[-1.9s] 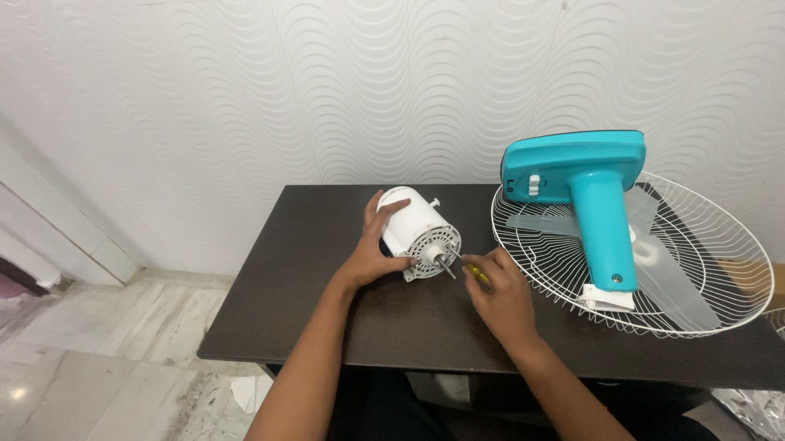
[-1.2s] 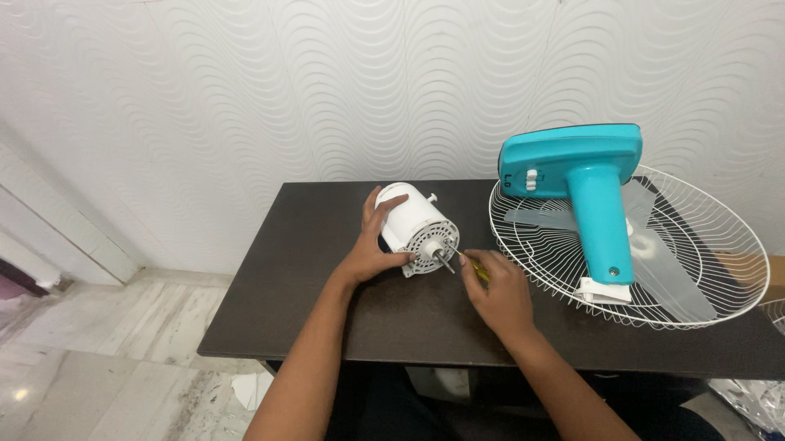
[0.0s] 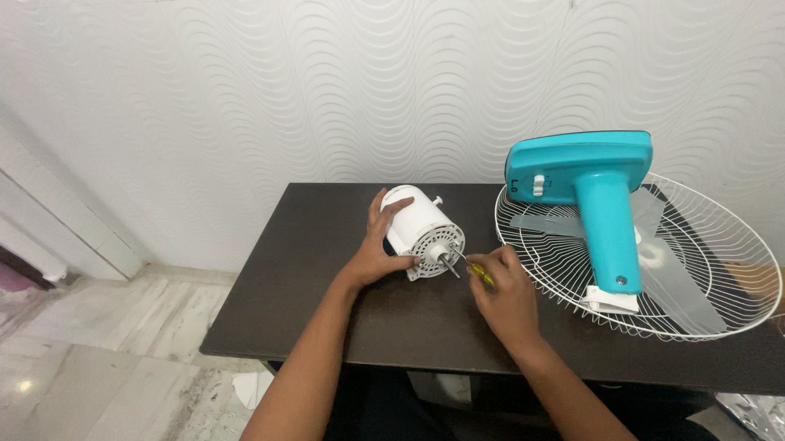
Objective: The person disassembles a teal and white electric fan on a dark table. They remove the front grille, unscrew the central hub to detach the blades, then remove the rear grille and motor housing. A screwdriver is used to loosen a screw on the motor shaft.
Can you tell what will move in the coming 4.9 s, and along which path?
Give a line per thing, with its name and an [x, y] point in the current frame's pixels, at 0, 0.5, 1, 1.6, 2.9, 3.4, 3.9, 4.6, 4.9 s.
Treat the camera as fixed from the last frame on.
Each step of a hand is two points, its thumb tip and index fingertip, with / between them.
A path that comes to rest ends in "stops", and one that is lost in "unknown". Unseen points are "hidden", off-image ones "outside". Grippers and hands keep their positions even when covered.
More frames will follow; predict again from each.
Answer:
white fan motor housing: [422, 230] [422, 231] [422, 230] [423, 232] [423, 233] [424, 232] [426, 233] [435, 241] [438, 242]
left hand: [417, 268]/[410, 202] [419, 267]/[413, 202] [419, 267]/[412, 202] [419, 268]/[413, 202] [420, 270]/[413, 204] [421, 269]/[413, 203] [422, 270]/[415, 204] [425, 280]/[428, 213] [427, 279]/[430, 213]

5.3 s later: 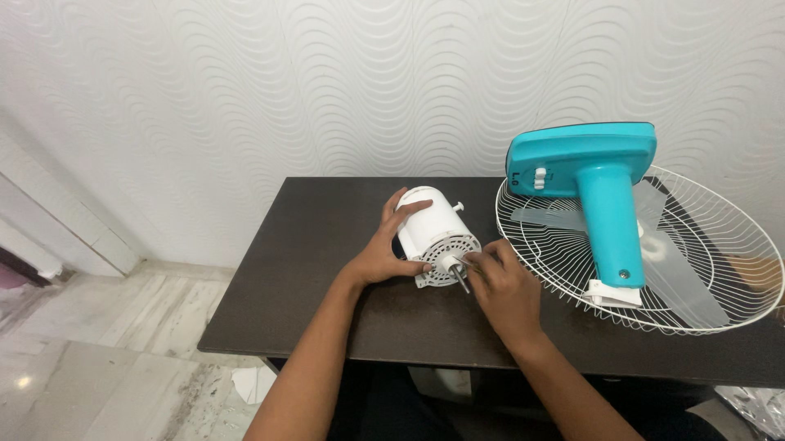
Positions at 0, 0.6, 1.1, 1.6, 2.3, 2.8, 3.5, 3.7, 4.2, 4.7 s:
white fan motor housing: [437, 235] [437, 234] [436, 234] [437, 234] [437, 234] [439, 236] [439, 235] [439, 235] [424, 226] [423, 224]
yellow-handled screwdriver: hidden hidden hidden [476, 268] [476, 268] [481, 267] [483, 270] [491, 270] [497, 269] [482, 268]
small metal screw: hidden hidden hidden hidden hidden hidden hidden hidden [464, 261] [482, 254]
left hand: [426, 274]/[429, 206] [428, 272]/[430, 205] [426, 273]/[429, 204] [427, 273]/[430, 205] [427, 274]/[430, 206] [429, 274]/[434, 206] [428, 273]/[432, 207] [429, 272]/[432, 207] [421, 259]/[413, 198] [421, 260]/[412, 197]

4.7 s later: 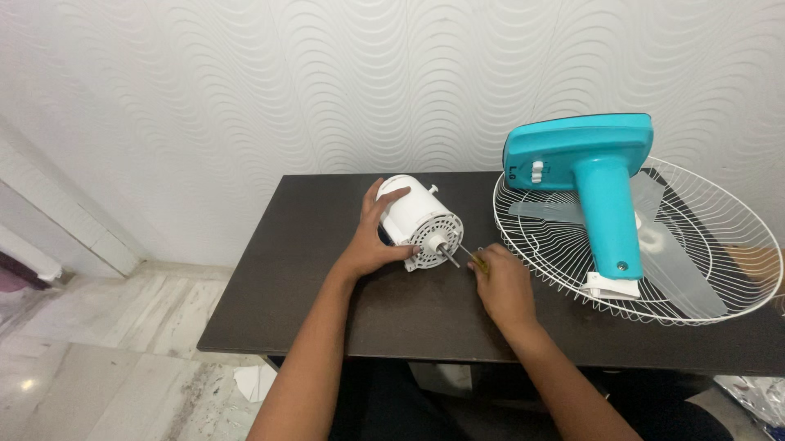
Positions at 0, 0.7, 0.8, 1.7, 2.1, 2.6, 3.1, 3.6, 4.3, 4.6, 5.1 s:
yellow-handled screwdriver: [480, 263] [481, 263] [492, 257] [462, 259] [455, 256] [451, 255] [452, 255] [442, 254] [457, 259] [457, 259] [449, 254]
left hand: [418, 257]/[408, 194] [418, 255]/[408, 194] [420, 251]/[406, 192] [419, 241]/[390, 185] [417, 246]/[394, 187] stops
right hand: [470, 266]/[471, 260] [481, 269]/[478, 244] [480, 265]/[485, 240] [457, 266]/[453, 249] [455, 267]/[448, 249] [457, 267]/[447, 247] [459, 269]/[447, 250] [445, 259]/[447, 258] [449, 262]/[451, 251] [447, 262]/[449, 250] [445, 258]/[455, 257]

